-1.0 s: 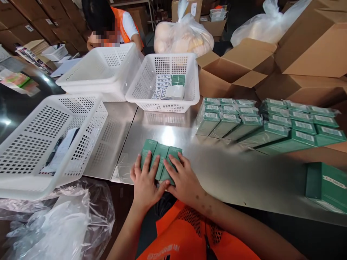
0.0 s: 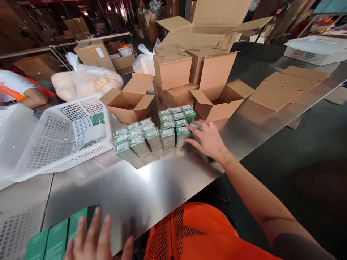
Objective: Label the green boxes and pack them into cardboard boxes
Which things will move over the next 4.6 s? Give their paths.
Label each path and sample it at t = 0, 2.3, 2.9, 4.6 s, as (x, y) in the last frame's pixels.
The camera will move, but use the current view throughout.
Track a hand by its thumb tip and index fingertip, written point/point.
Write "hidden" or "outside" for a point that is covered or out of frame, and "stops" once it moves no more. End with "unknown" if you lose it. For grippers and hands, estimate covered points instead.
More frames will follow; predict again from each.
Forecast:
green box: (36, 247) (16, 259) outside outside
green box: (56, 241) (40, 248) (31, 252) (31, 252)
green box: (79, 228) (62, 233) (53, 241) (53, 241)
green box: (182, 136) (81, 222) (72, 230) (72, 230)
green box: (195, 129) (99, 214) (90, 220) (90, 220)
green box: hidden hidden (133, 197) (109, 216)
green box: (181, 124) (181, 124) (181, 124) (191, 138)
green box: (190, 116) (190, 116) (190, 116) (192, 128)
left hand: (122, 229)/(104, 218) (113, 235)/(103, 222) (114, 235)/(105, 218) (119, 229)/(115, 209)

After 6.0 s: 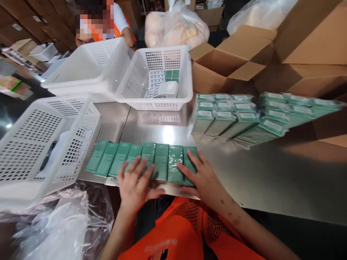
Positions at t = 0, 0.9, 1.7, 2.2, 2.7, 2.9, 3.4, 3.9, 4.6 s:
green box: (97, 156) (97, 154) (100, 157) (103, 159) stops
green box: (260, 134) (260, 134) (260, 134) (275, 157) (259, 195) (255, 190) (238, 180) (211, 171) (225, 173)
green box: (240, 123) (240, 123) (240, 123) (240, 123) (240, 123) (240, 123) (240, 123) (240, 123) (235, 202)
clear plastic wrappers: hidden hidden hidden (277, 154) (260, 197) (248, 186) (232, 232) (210, 240) (246, 245)
left hand: (160, 185)/(152, 163) (137, 174)/(129, 154) unknown
right hand: (180, 191)/(175, 164) (155, 183)/(148, 163) (204, 163)/(200, 140) (280, 171)/(277, 157) (259, 214)/(275, 186) (250, 211)/(276, 197) (241, 205)/(236, 181) (197, 191)/(200, 162) (261, 240)/(278, 207)

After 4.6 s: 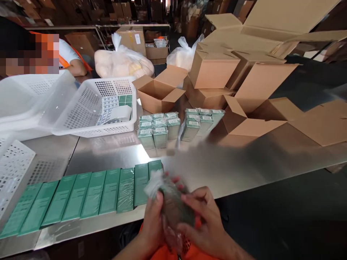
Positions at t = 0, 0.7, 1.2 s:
green box: (172, 202) (177, 201) (183, 199)
left hand: (157, 190)/(166, 176) (169, 194)/(174, 178) unknown
right hand: (183, 227)/(187, 193) (182, 216)/(184, 189) (183, 215)/(193, 188)

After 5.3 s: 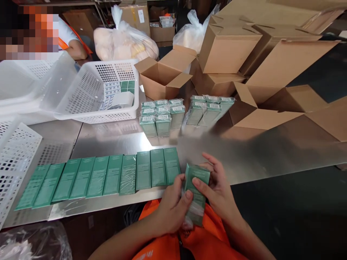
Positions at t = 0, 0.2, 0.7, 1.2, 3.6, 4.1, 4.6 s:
green box: (163, 126) (163, 126) (163, 126) (163, 126) (187, 240) outside outside
green box: (196, 191) (205, 183) (189, 163) stops
clear plastic wrappers: hidden (187, 221) (166, 232) hidden hidden hidden hidden
right hand: (196, 177)/(203, 156) (209, 163)/(212, 154) (187, 149)/(190, 143) (175, 175)/(179, 146) outside/(191, 249) outside outside

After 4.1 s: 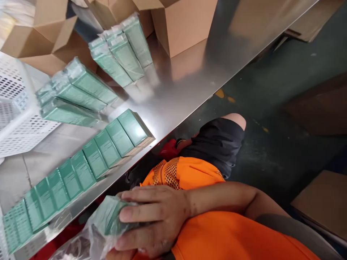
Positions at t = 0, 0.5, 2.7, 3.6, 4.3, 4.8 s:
green box: (23, 220) (23, 220) (23, 220) (23, 220) (23, 220) outside
green box: (95, 158) (95, 158) (95, 158) (95, 158) (95, 158) (107, 155)
green box: (107, 148) (107, 148) (107, 148) (107, 148) (107, 148) (116, 145)
green box: (115, 219) (138, 215) (123, 130) (150, 107) (148, 116) (147, 114)
clear plastic wrappers: hidden hidden (127, 171) (138, 163) (76, 202) hidden
right hand: (134, 255)/(122, 242) (143, 243)/(145, 247) unknown

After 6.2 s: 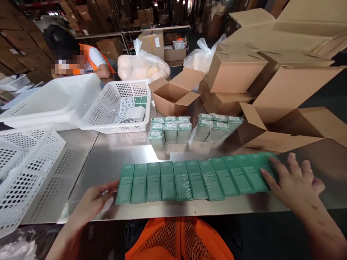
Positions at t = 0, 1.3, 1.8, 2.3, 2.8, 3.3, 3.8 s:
green box: (153, 182) (151, 172) stops
green box: (168, 181) (165, 172) stops
green box: (157, 140) (146, 188) (156, 197) (158, 211) (163, 219) (166, 235) (177, 255)
left hand: (115, 190)/(122, 185) (121, 174)/(136, 168) (140, 187)/(156, 179) (152, 207)/(159, 192) (170, 233)/(164, 212) (164, 208)/(168, 184) (174, 200)/(178, 207)
right hand: (262, 168)/(269, 156) (139, 198)/(131, 179) (155, 213)/(145, 183) (174, 243)/(167, 185) (177, 207)/(179, 210) (182, 218)/(179, 193) (185, 245)/(174, 247)

